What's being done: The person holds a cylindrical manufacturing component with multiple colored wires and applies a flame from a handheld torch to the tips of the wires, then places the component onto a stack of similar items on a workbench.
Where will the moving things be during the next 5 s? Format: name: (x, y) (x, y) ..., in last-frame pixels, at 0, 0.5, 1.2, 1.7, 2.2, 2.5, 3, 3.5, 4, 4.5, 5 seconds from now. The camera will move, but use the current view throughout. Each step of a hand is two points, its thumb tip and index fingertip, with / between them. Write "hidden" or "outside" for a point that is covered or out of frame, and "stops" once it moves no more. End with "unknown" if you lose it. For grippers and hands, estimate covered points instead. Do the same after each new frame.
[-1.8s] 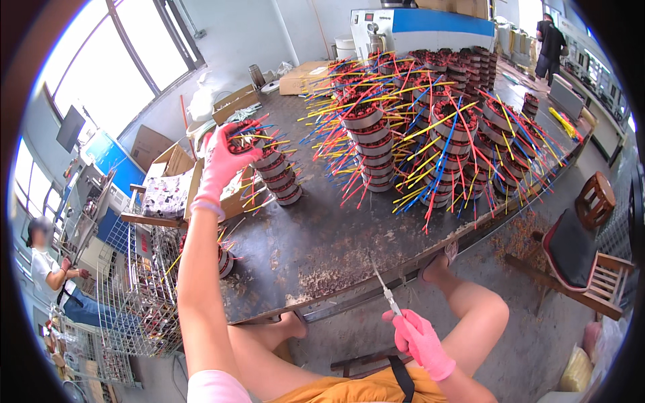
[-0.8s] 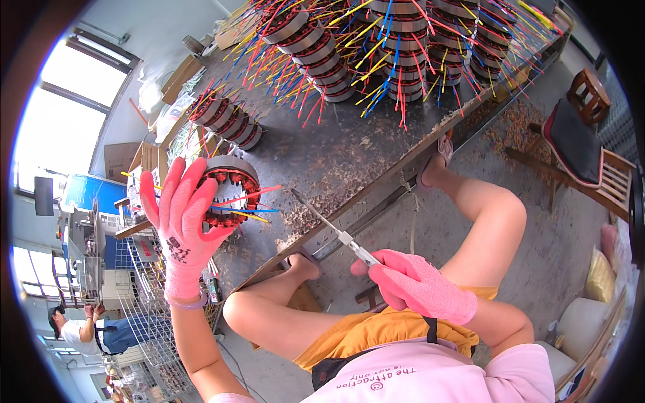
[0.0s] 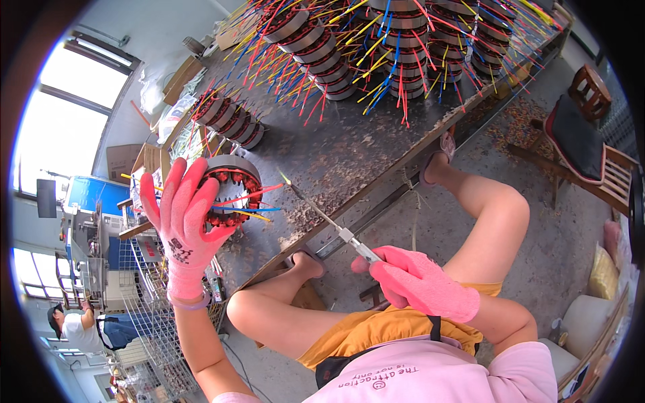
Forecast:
handheld metal gas torch: (347, 236) (346, 235) (347, 236) (346, 236) (367, 224) (373, 214) (373, 212) (380, 212) (360, 228) stops
motor stator with colored wires: (231, 190) (230, 190) (229, 191) (228, 191) (191, 144) (192, 102) (202, 100) stops
motor stator with colored wires: hidden hidden hidden hidden (186, 228) (186, 228) (186, 228) (186, 228) (178, 229) (266, 227) (277, 227)
left hand: (231, 210)/(211, 183) (232, 208)/(210, 183) (229, 210)/(211, 185) (231, 209)/(211, 184) (208, 164)/(173, 135) (201, 102)/(181, 98) (203, 102)/(193, 97) (158, 140)/(143, 133) (191, 220)/(162, 215) (286, 241)/(260, 203) (305, 247)/(301, 207)
right hand: (376, 267)/(357, 268) (374, 267)/(356, 268) (374, 268)/(358, 270) (374, 269)/(358, 271) (391, 255)/(373, 259) (396, 241)/(380, 245) (394, 238)/(379, 243) (400, 242)/(386, 242) (382, 252)/(371, 252) (381, 252)/(372, 251) (377, 248)/(371, 249)

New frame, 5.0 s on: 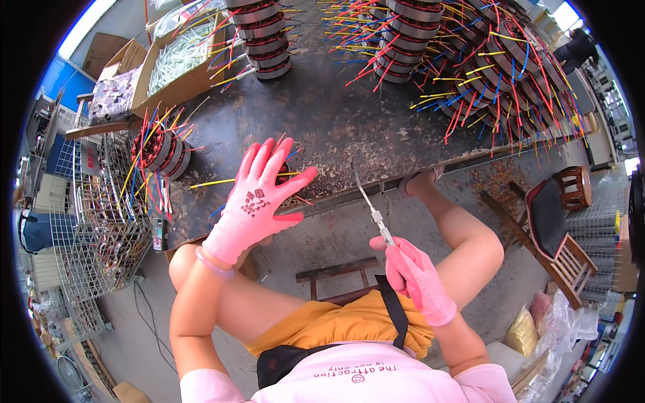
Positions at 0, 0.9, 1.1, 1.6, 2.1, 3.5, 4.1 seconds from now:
handheld metal gas torch: (378, 217) (354, 241) stops
left hand: (292, 216)/(312, 169) (275, 199)/(257, 141) stops
right hand: (391, 248)/(374, 244) (369, 267)/(357, 270) stops

